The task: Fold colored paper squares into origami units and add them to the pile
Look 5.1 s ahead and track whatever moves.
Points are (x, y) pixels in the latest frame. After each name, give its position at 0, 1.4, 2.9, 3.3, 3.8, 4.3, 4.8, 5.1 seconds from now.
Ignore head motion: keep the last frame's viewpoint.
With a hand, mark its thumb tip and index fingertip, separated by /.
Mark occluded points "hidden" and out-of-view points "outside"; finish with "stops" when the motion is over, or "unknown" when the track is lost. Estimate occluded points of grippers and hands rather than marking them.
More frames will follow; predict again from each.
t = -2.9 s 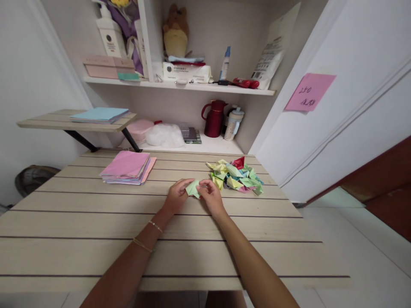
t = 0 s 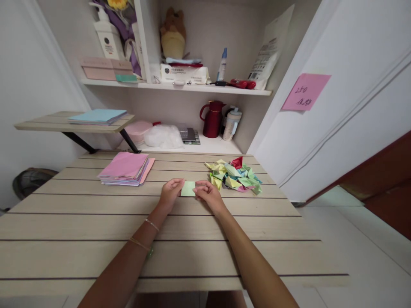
left hand: (186, 183)/(185, 183) (190, 189)/(189, 187) (192, 188)/(195, 191) (192, 194)/(192, 192) (194, 196)/(196, 192) (194, 195)/(197, 189) stops

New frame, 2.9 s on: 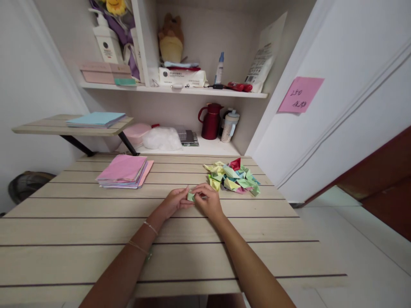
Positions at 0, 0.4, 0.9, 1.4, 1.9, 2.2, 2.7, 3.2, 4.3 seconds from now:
left hand: (191, 191)/(194, 193) (191, 196)/(191, 194) (193, 199)/(195, 194) (193, 197)/(196, 191) (191, 195)/(193, 190) (191, 196)/(193, 190) (192, 196)/(193, 191) (188, 188)/(184, 189) (188, 187)/(188, 184)
right hand: (198, 195)/(191, 193) (197, 194)/(193, 185) (194, 195)/(192, 191) (195, 196)/(193, 190) (196, 194)/(194, 190) (195, 193)/(192, 192) (196, 193)/(193, 193) (194, 195)/(192, 195) (195, 192)/(194, 189)

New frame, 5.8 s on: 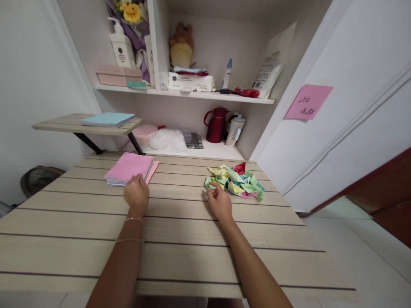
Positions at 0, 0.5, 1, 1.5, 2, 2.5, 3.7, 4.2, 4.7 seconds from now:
pink paper square: (130, 167) (152, 157) (195, 188) (195, 185) (198, 185) (197, 181) (194, 184) (194, 185) (200, 195)
left hand: (142, 180)/(142, 176) (155, 176)/(155, 169) (178, 186)/(177, 185) (179, 185)/(177, 173) (189, 192)/(182, 172) (188, 185)/(183, 183) (196, 194)/(193, 190) (196, 195)/(192, 196) (191, 189)/(193, 188)
right hand: (210, 191)/(210, 185) (205, 191)/(208, 180) (201, 197)/(212, 175) (203, 197)/(203, 191) (202, 191)/(203, 195) (206, 188)/(206, 187) (204, 189)/(205, 185) (203, 191)/(202, 188) (201, 195)/(202, 184)

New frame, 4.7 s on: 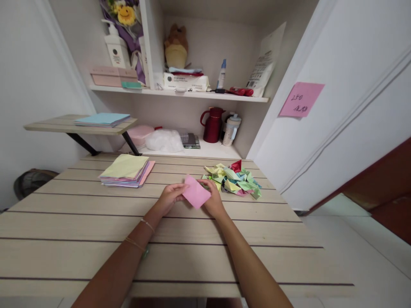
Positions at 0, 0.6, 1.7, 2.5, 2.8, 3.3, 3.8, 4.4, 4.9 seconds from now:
pink paper square: (195, 192) (188, 184) (190, 188) (189, 195) (193, 201) (194, 199) stops
left hand: (186, 188)/(189, 187) (186, 189)/(185, 183) (187, 188)/(185, 178) (192, 193)/(193, 184) (193, 202)/(194, 185) (193, 195)/(190, 185) (188, 190)/(192, 189) (193, 198)/(191, 186) (193, 198)/(190, 189)
right hand: (197, 194)/(198, 183) (194, 197)/(193, 190) (196, 192)/(194, 192) (194, 194)/(196, 193) (196, 197)/(194, 185) (200, 195)/(193, 187) (200, 194)/(196, 187) (197, 194)/(198, 179) (200, 190)/(197, 185)

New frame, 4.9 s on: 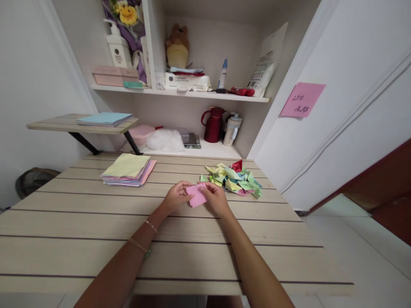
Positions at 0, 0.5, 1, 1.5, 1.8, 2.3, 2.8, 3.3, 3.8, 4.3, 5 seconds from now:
pink paper square: (196, 195) (196, 195) (189, 188) (189, 190) (195, 188) (197, 192) (194, 189) (194, 191) (195, 192) (192, 198) (194, 182)
left hand: (194, 197)/(191, 188) (190, 187)/(192, 189) (190, 189)/(190, 189) (190, 188)/(189, 186) (182, 180)/(188, 183) (191, 189)/(193, 191) (192, 196)/(190, 182) (192, 196)/(190, 188) (191, 192)/(190, 192) (192, 193)/(191, 185) (187, 185)/(187, 184)
right hand: (201, 189)/(198, 184) (201, 188)/(198, 182) (195, 196)/(194, 189) (199, 189)/(198, 189) (205, 185)/(204, 183) (202, 188)/(203, 184) (196, 199)/(196, 186) (196, 197)/(195, 185) (199, 190)/(197, 188) (197, 192)/(197, 184) (200, 188)/(199, 189)

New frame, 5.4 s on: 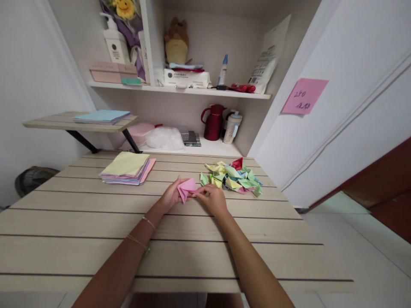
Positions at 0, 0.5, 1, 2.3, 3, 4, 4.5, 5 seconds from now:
pink paper square: (187, 189) (191, 193) (196, 191) (190, 193) (187, 188) (195, 188) stops
left hand: (183, 179)/(191, 180) (190, 190)/(192, 185) (196, 204)/(194, 180) (185, 189)/(188, 188) (182, 183)/(184, 180) (189, 187)/(189, 191) (192, 193)/(195, 193) (191, 194)/(195, 194)
right hand: (194, 195)/(195, 194) (196, 192)/(198, 193) (202, 186)/(203, 184) (191, 200)/(190, 188) (195, 194)/(192, 188) (201, 185)/(201, 187) stops

